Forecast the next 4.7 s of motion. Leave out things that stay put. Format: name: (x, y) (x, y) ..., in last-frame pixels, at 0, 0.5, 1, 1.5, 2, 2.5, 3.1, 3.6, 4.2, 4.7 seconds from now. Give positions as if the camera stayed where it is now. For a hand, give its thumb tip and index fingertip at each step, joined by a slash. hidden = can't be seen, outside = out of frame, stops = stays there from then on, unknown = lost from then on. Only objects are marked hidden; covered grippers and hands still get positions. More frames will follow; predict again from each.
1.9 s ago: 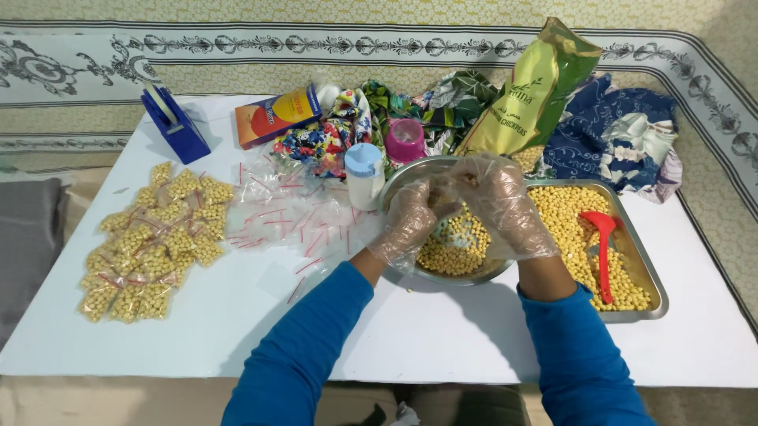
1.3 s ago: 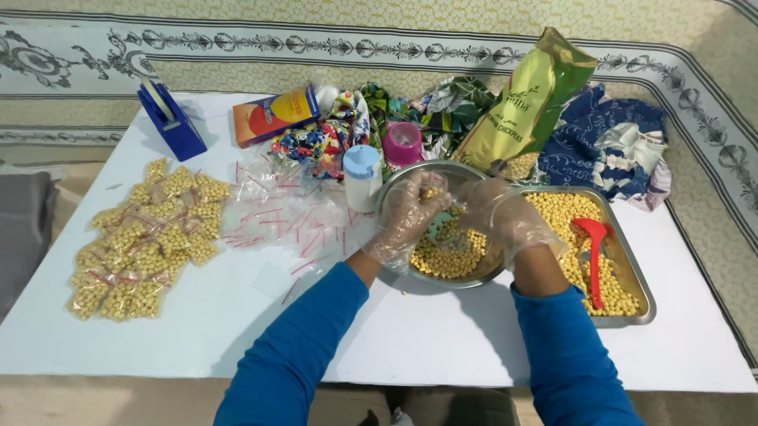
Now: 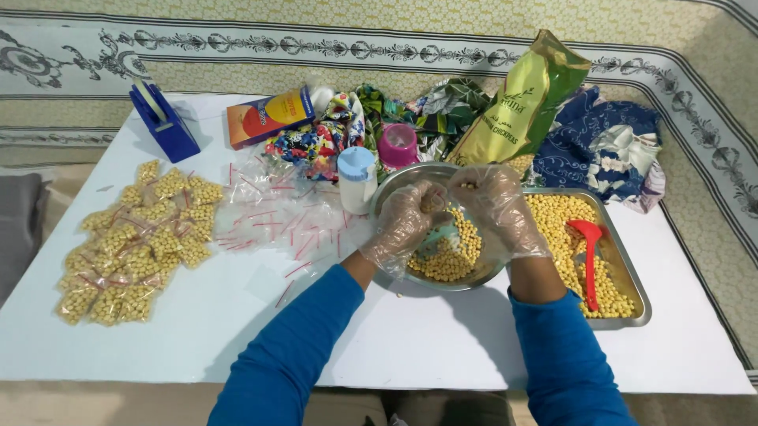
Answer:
small clear zip bag of chickpeas: (430, 204) (434, 204) (429, 198) (438, 190) (438, 200) (442, 196) (442, 208) stops
left hand: (457, 220)/(444, 196) (453, 217)/(441, 193) (452, 200)/(439, 177) (451, 204)/(436, 188) (465, 205)/(454, 188) (455, 193)/(451, 186) (451, 192)/(443, 188) (449, 194)/(446, 192) (449, 205)/(447, 205) (448, 198)/(448, 199)
right hand: (449, 194)/(446, 190) (445, 193)/(439, 182) (439, 200)/(435, 188) (451, 180)/(440, 174) (450, 193)/(441, 184) (466, 185)/(455, 181) (448, 202)/(438, 173) (451, 197)/(443, 178) (440, 206)/(438, 182) (450, 210)/(435, 179)

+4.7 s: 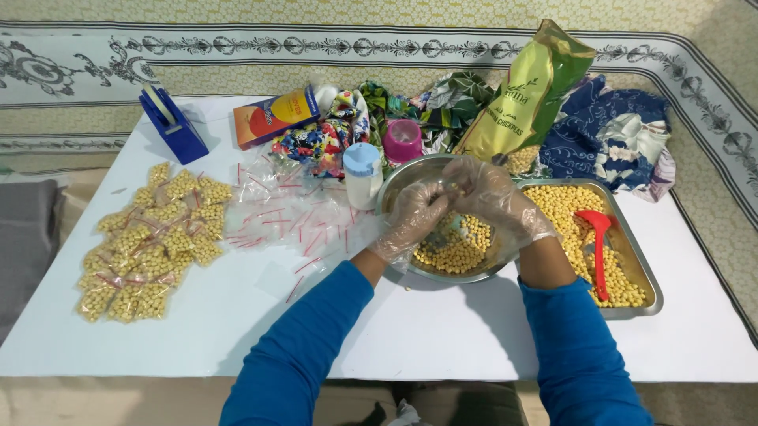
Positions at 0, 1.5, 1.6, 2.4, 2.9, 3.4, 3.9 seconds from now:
small clear zip bag of chickpeas: (449, 207) (449, 208) (451, 207) (447, 194) (447, 188) (451, 187) (390, 191)
left hand: (452, 194)/(452, 194) (443, 183)/(442, 198) (450, 187)/(447, 191) (443, 172)/(446, 164) (443, 167)/(436, 166) (446, 165)/(445, 164) (383, 170)/(383, 167)
right hand: (454, 205)/(438, 174) (454, 185)/(450, 169) (459, 182)/(453, 166) (458, 180)/(452, 181) (456, 175)/(456, 175) (454, 170)/(456, 166) (393, 167)/(395, 165)

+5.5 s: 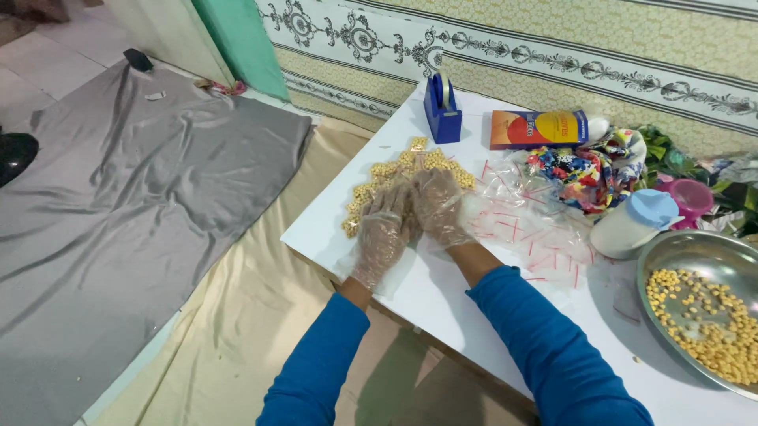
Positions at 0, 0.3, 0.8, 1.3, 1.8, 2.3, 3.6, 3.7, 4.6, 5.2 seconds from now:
small clear zip bag of chickpeas: hidden hidden hidden hidden hidden (507, 184) (717, 247) (732, 249) (719, 261) (708, 265)
left hand: (408, 228)/(404, 194) (412, 221)/(405, 190) (455, 203)/(445, 172) (503, 200)/(498, 181) (489, 206)/(488, 195) (515, 200)/(505, 164) (740, 262)/(727, 223) (746, 278)/(728, 214) (753, 284)/(746, 237) (708, 286)/(720, 263)
right hand: (422, 212)/(428, 210) (420, 183)/(439, 177) (458, 169)/(465, 147) (501, 204)/(517, 190) (500, 201)/(516, 206) (508, 182)/(519, 162) (711, 252)/(717, 251) (721, 254)/(722, 252) (724, 251)/(717, 246) (713, 271)/(731, 249)

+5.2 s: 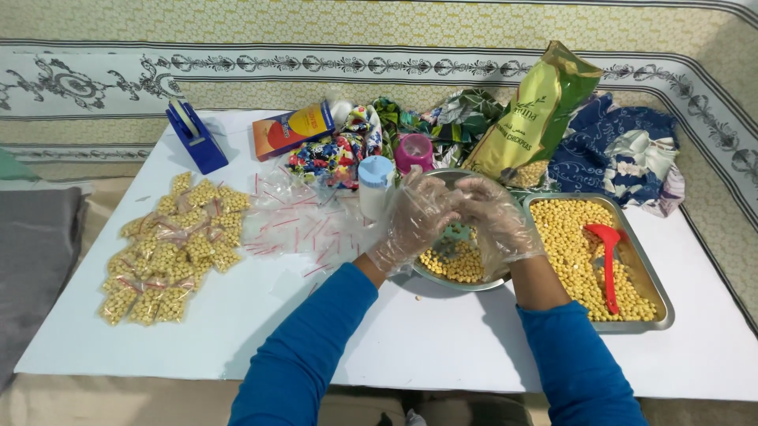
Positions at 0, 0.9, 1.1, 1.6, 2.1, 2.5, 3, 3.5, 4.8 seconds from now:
small clear zip bag of chickpeas: (450, 199) (451, 206) (453, 208) (455, 203) (437, 197) (433, 200) (440, 204) (441, 213) (442, 216)
left hand: (458, 214)/(457, 193) (459, 221)/(456, 195) (459, 227)/(456, 205) (460, 209)/(456, 192) (452, 200)/(445, 179) (450, 207)/(442, 181) (455, 211)/(448, 193) (454, 210)/(445, 204) (457, 224)/(448, 204)
right hand: (451, 203)/(457, 180) (458, 204)/(461, 179) (455, 209)/(462, 180) (462, 194)/(468, 178) (464, 273)/(461, 242) (442, 248)/(439, 247) (465, 215)/(458, 213) (444, 207)/(438, 196) (465, 191)/(453, 184)

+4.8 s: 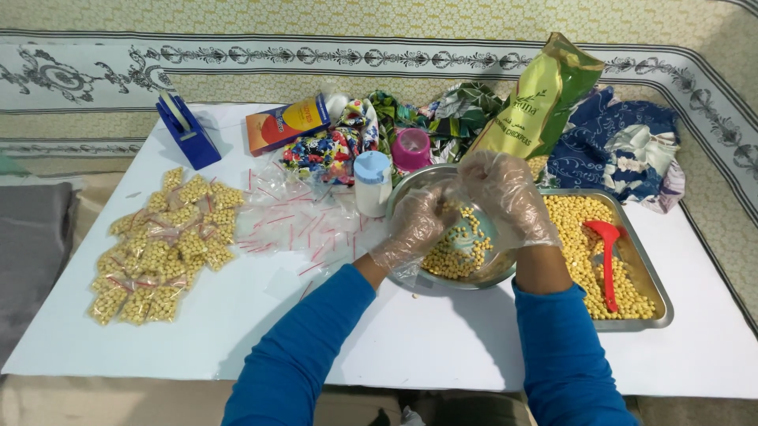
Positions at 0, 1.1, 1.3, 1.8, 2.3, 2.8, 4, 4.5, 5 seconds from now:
small clear zip bag of chickpeas: (447, 206) (427, 186) (427, 185) (434, 192) (433, 194) (444, 207) (441, 209) (427, 192) (427, 190)
left hand: (462, 214)/(453, 194) (446, 179)/(429, 161) (447, 180)/(430, 161) (451, 191)/(440, 173) (451, 195)/(443, 175) (464, 209)/(459, 200) (461, 208)/(452, 200) (446, 186)/(434, 166) (447, 190)/(436, 166)
right hand: (470, 181)/(458, 174) (442, 216)/(441, 213) (437, 226)/(440, 222) (452, 242)/(450, 221) (452, 249)/(453, 238) (472, 204)/(463, 198) (454, 190)/(444, 176) (431, 256)/(428, 224) (441, 243)/(441, 242)

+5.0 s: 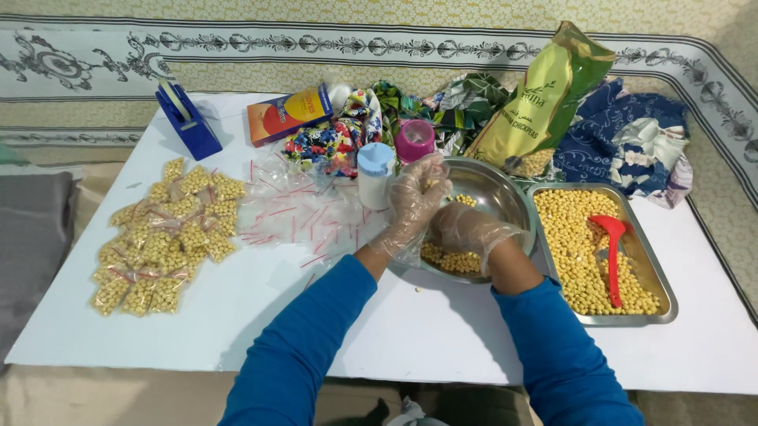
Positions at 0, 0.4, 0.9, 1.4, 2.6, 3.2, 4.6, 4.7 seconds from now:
small clear zip bag of chickpeas: (430, 182) (438, 195) (446, 198) (448, 200) (448, 205) (443, 204) (432, 185) (431, 184)
left hand: (451, 182)/(440, 157) (457, 192)/(455, 165) (465, 202)/(456, 180) (469, 201)/(456, 185) (475, 208)/(468, 192) (462, 188)/(463, 180) (462, 185)/(445, 164) (458, 183)/(443, 162)
right hand: (443, 236)/(443, 235) (475, 199)/(465, 192) (462, 188)/(453, 177) (460, 179)/(447, 168) (463, 189)/(464, 191) (460, 193)/(458, 185) (440, 268)/(459, 233) (447, 259)/(446, 247)

